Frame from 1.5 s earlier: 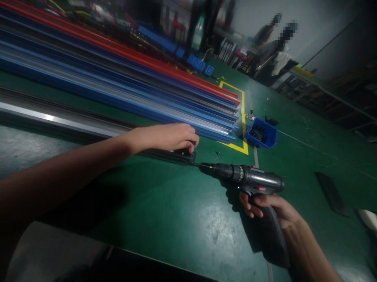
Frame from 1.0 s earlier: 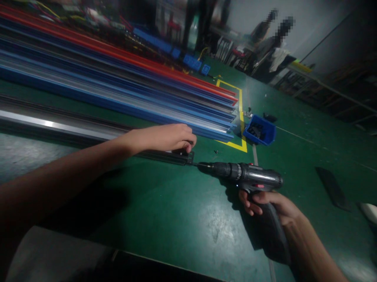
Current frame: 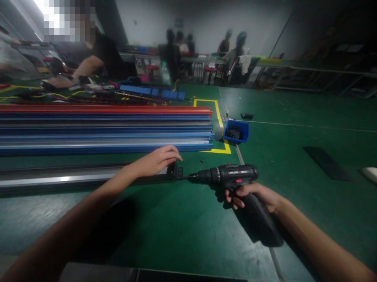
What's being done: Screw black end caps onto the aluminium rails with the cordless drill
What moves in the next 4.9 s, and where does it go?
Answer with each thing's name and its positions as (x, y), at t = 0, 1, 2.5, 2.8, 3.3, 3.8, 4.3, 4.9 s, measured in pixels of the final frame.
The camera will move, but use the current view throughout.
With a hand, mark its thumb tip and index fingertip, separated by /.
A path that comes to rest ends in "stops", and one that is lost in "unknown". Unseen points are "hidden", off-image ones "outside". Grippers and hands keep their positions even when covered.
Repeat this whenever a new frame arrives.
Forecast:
black cordless drill: (237, 180) (262, 168) (263, 170) (260, 171) (250, 182) (247, 183) stops
small black screw: (202, 161) hidden hidden hidden hidden (177, 158) (180, 159) (180, 162)
left hand: (176, 159)/(182, 162) (192, 158)/(187, 159) (203, 162)/(201, 165) (189, 153)/(187, 156) (166, 149)/(164, 160) (174, 156)/(175, 161) stops
right hand: (238, 193)/(227, 195) (262, 178)/(247, 170) (262, 181)/(249, 171) (260, 185)/(246, 175) (254, 200)/(236, 192) (250, 199)/(233, 193) (250, 201)/(233, 195) (247, 203)/(233, 196)

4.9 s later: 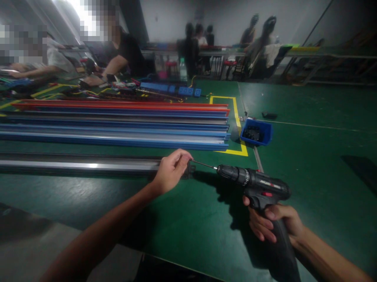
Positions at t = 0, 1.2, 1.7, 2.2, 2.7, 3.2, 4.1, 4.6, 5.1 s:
black cordless drill: (265, 193) (264, 191) (271, 180) (276, 178) (270, 180) (262, 183) (258, 184) stops
left hand: (188, 157)/(190, 161) (187, 156)/(192, 153) (192, 185)/(196, 159) (190, 181)/(189, 165) (192, 190)/(190, 171) (189, 162)/(186, 163) stops
right hand: (264, 213)/(248, 203) (265, 214)/(245, 202) (269, 196)/(252, 187) (274, 194)/(257, 184) (270, 197)/(253, 188) (265, 199)/(249, 192) (261, 201)/(246, 195) (259, 199)/(242, 194) (258, 199)/(245, 193)

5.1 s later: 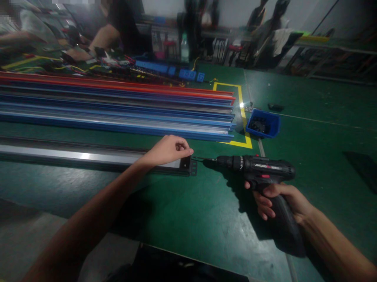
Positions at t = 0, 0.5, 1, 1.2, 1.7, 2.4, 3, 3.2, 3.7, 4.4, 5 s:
black cordless drill: (263, 175) (260, 169) (257, 161) (257, 161) (258, 162) stops
right hand: (265, 193)/(250, 186) (267, 186)/(252, 182) (265, 174)/(250, 175) (265, 174)/(250, 173) (263, 177)/(250, 177) (262, 178)/(249, 178) stops

